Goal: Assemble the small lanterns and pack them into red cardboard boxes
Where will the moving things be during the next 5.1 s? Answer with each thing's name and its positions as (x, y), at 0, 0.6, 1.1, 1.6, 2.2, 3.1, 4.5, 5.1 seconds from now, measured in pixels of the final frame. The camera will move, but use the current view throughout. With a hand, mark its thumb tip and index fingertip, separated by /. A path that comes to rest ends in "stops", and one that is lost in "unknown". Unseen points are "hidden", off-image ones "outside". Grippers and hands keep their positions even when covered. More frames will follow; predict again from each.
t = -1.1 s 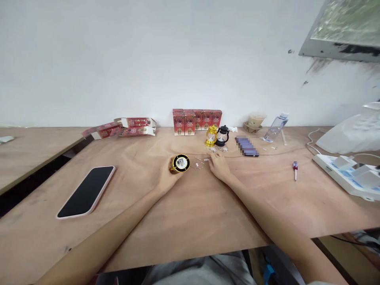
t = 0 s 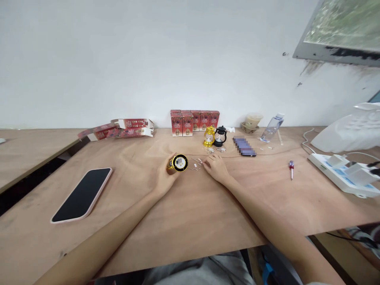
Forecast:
small gold lantern: (177, 164) (181, 166) (181, 169) stops
small white battery cover: (200, 161) (194, 165) (188, 168) stops
left hand: (182, 170)/(177, 154) (176, 173)/(178, 155) (178, 175)/(182, 159) (179, 175)/(184, 159) (182, 175)/(186, 161) stops
right hand: (204, 162)/(204, 164) (196, 169)/(194, 169) (192, 174)/(188, 173) (193, 173)/(188, 170) (192, 175)/(190, 177) (193, 175)/(187, 172) (190, 176)/(188, 167) (192, 174)/(190, 171)

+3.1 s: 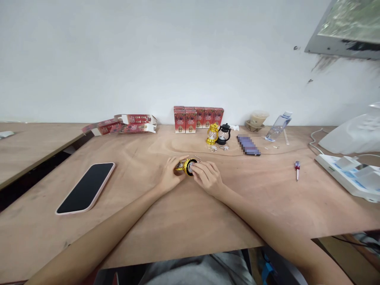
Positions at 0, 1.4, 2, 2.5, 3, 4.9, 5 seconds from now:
right hand: (195, 172)/(189, 169) (192, 173)/(190, 164) (194, 171)/(192, 168) (188, 178)/(191, 168) (189, 177)/(191, 167) (201, 165)/(198, 167) (198, 168)/(195, 168)

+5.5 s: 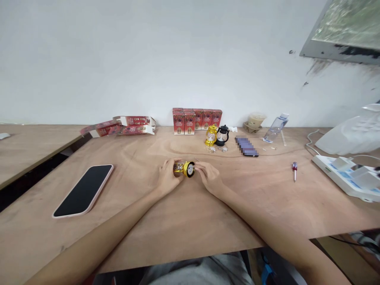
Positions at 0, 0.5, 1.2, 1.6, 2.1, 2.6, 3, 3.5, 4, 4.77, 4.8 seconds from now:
right hand: (198, 170)/(192, 164) (198, 173)/(190, 172) (199, 170)/(194, 169) (197, 170)/(195, 172) (197, 170)/(194, 171) (199, 171)/(194, 171) (197, 172)/(191, 172) (196, 174)/(191, 173) (198, 171)/(194, 173) (197, 174)/(195, 176) (197, 174)/(195, 176)

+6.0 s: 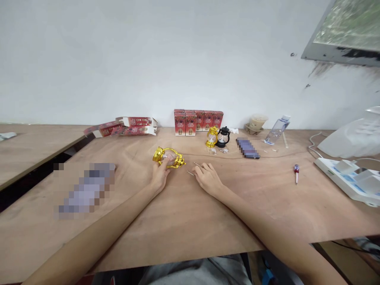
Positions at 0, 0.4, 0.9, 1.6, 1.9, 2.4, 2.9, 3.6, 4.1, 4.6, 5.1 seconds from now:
small gold lantern: (169, 158) (170, 158) (174, 160) (176, 161) (178, 162) (177, 163) (177, 162) (179, 164) (180, 167) stops
thin wire lantern handle: (192, 171) (191, 173) (194, 170) (196, 169) (196, 169) (194, 171) (194, 171) (196, 170) stops
left hand: (171, 156)/(170, 156) (172, 156)/(170, 155) (175, 158)/(175, 156) (178, 159)/(177, 157) (178, 159)/(178, 158) (174, 156)/(180, 158) (173, 157)/(179, 157) (178, 160)/(183, 160) (176, 161)/(184, 162) (181, 163)/(185, 162) (182, 164)/(184, 163)
right hand: (195, 173)/(194, 174) (190, 178)/(193, 179) (198, 166)/(197, 170) (199, 165)/(199, 170) (200, 165)/(199, 170) (198, 167)/(197, 170) (198, 166)/(197, 169) (200, 166)/(198, 170) (203, 166)/(201, 169) (202, 166)/(198, 169) (201, 166)/(198, 169)

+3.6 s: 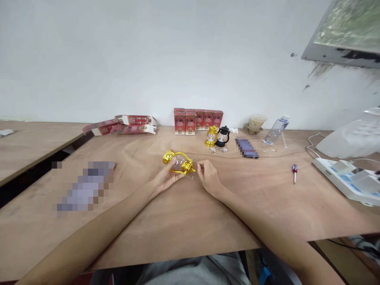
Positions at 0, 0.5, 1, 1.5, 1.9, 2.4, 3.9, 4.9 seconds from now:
small gold lantern: (179, 163) (180, 166) (182, 166) (181, 166) (180, 165) (177, 161) (212, 160) (213, 159)
red cardboard box: (137, 120) (137, 120) (137, 120) (137, 120) (137, 120) (137, 120) (144, 129) (176, 162)
left hand: (177, 159)/(182, 159) (176, 160)/(184, 161) (180, 162)/(185, 161) (181, 163)/(183, 162) (181, 165)/(182, 162) (179, 161)/(179, 158) (147, 145)/(149, 138) (179, 179)/(175, 163)
right hand: (200, 166)/(197, 169) (203, 165)/(201, 169) (202, 165)/(198, 168) (201, 165)/(197, 168) (200, 163)/(198, 167) (189, 185)/(184, 175) (207, 161)/(218, 149) (186, 181)/(186, 166)

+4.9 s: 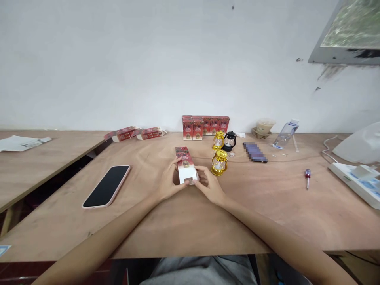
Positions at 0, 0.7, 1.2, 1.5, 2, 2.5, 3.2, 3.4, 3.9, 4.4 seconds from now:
left hand: (187, 181)/(183, 166) (183, 183)/(189, 180) (186, 185)/(195, 179) (186, 183)/(191, 182) (188, 182)/(188, 166) (183, 177)/(188, 171) (188, 186)/(188, 182) (186, 181)/(184, 180) (187, 183)/(190, 179) (185, 183)/(192, 179)
right hand: (194, 182)/(194, 169) (198, 176)/(196, 167) (200, 175)/(197, 168) (197, 182)/(193, 170) (202, 176)/(196, 180) (198, 180)/(193, 176) (200, 182)/(198, 181) (198, 187)/(194, 181) (192, 187)/(190, 179) (191, 188)/(192, 182)

